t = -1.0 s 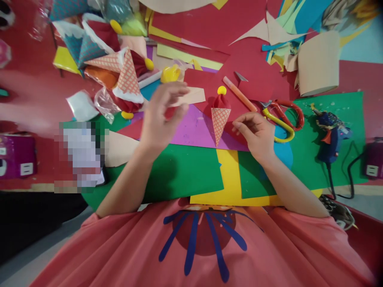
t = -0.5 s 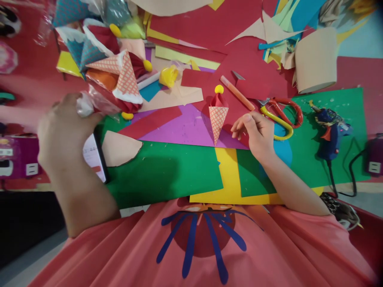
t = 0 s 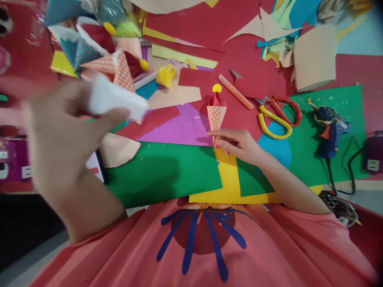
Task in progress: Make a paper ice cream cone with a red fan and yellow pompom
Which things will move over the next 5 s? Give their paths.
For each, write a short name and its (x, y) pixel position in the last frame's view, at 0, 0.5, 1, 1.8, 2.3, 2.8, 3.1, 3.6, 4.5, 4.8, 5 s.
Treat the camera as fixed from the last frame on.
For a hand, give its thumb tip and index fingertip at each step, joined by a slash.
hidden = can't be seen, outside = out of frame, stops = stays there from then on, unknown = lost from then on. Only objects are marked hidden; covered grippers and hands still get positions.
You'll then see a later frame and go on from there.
plastic bag of white clay: (115, 99) (209, 133) (205, 138) (215, 125) (210, 125) (213, 122) (208, 123) (212, 123) (217, 132) (213, 138) (210, 139)
left hand: (141, 116)/(129, 103) (215, 138)/(214, 131) (218, 138)/(212, 135) (218, 134)/(205, 142) (212, 135)/(207, 143) (215, 136)/(210, 142) (212, 138)/(209, 146) (215, 136)/(209, 142) (222, 157)/(218, 134) (221, 161)/(225, 126) (221, 159)/(222, 128)
right hand: (215, 141)/(206, 136) (222, 127)/(216, 128) (216, 137)/(220, 141) (209, 143)/(218, 147) (212, 142)/(217, 149) (213, 142)/(217, 148) (212, 144)/(220, 150) (216, 141)/(224, 148) (221, 135)/(225, 144) (218, 140)/(222, 147) (220, 140)/(225, 147)

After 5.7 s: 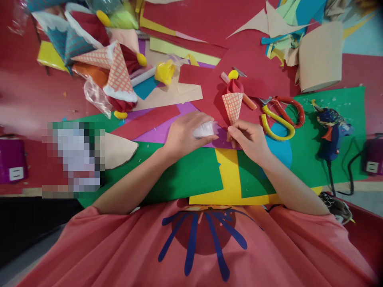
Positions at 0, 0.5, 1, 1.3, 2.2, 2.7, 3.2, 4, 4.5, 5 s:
plastic bag of white clay: (205, 130) (202, 134) (211, 133) (210, 131) (213, 137) (209, 132) (208, 135) (208, 133) (210, 141) (212, 142)
piece of white clay: hidden hidden hidden hidden hidden (227, 126) (224, 134) (240, 126) (235, 143) (241, 138)
left hand: (218, 137)/(212, 122) (214, 131)/(210, 132) (219, 145)/(219, 124) (216, 139)/(217, 120) (219, 142)/(218, 130) (216, 139)/(213, 124) (218, 143)/(216, 128) (215, 141)/(212, 128) (219, 147)/(217, 137) (217, 143)/(214, 139)
right hand: (227, 127)/(230, 141) (224, 128)/(229, 142) (225, 133)/(222, 134) (219, 135)/(219, 130) (216, 140)/(219, 138) (235, 121)/(233, 122) (220, 140)/(216, 130) (234, 128)/(229, 127) (217, 148)/(216, 140) (225, 138)/(226, 140)

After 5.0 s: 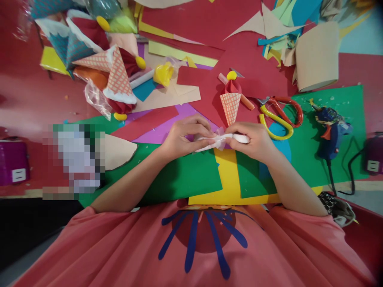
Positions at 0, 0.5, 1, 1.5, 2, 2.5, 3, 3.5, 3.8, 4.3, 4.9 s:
plastic bag of white clay: (209, 142) (207, 141) (208, 139) (161, 101) (161, 100) (148, 102) stops
piece of white clay: (239, 138) (235, 143) (245, 133) (259, 125) (244, 133) (235, 127) (226, 122) (210, 127) (217, 140) (215, 137) (214, 138)
orange checked paper cone with white trim: (119, 82) (119, 82) (119, 82) (119, 82) (117, 97) (128, 92) stops
left hand: (215, 143)/(213, 139) (216, 143)/(213, 138) (213, 139)/(208, 136) (167, 98)/(164, 99) (175, 97)/(169, 89) (205, 125)/(208, 124) (218, 143)/(215, 119) (214, 135)/(212, 125) (220, 143)/(208, 147) (218, 149)/(221, 129) (215, 142)/(216, 134)
right hand: (223, 138)/(224, 140) (216, 145)/(217, 141) (234, 129)/(236, 133) (245, 120)/(247, 130) (236, 109)/(235, 124) (251, 97)/(255, 132) (251, 100)/(227, 116) (237, 127)/(211, 110) (213, 148)/(206, 134) (216, 141)/(215, 139) (214, 142)/(213, 134)

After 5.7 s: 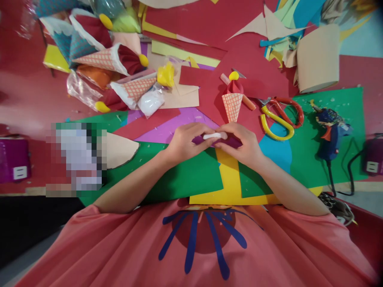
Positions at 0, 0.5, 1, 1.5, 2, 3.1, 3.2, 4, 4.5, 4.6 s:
piece of white clay: (214, 136) (222, 135) (218, 136) (221, 134) (221, 134) (220, 131) (220, 131) (224, 131) (222, 137) (220, 137)
left hand: (219, 139)/(214, 137) (218, 143)/(224, 129) (218, 140)/(218, 135) (218, 141)/(219, 131) (218, 144)/(220, 126) (214, 136)/(217, 128) (214, 135)/(216, 129) (214, 136)/(216, 129) (218, 142)/(218, 134) (217, 141)/(216, 134)
right hand: (214, 145)/(213, 132) (219, 139)/(220, 134) (214, 147)/(215, 126) (218, 140)/(217, 129) (221, 136)/(220, 135) (227, 132)/(220, 127) (231, 133)/(221, 126) (221, 136)/(220, 129) (218, 141)/(216, 134) (217, 144)/(217, 133)

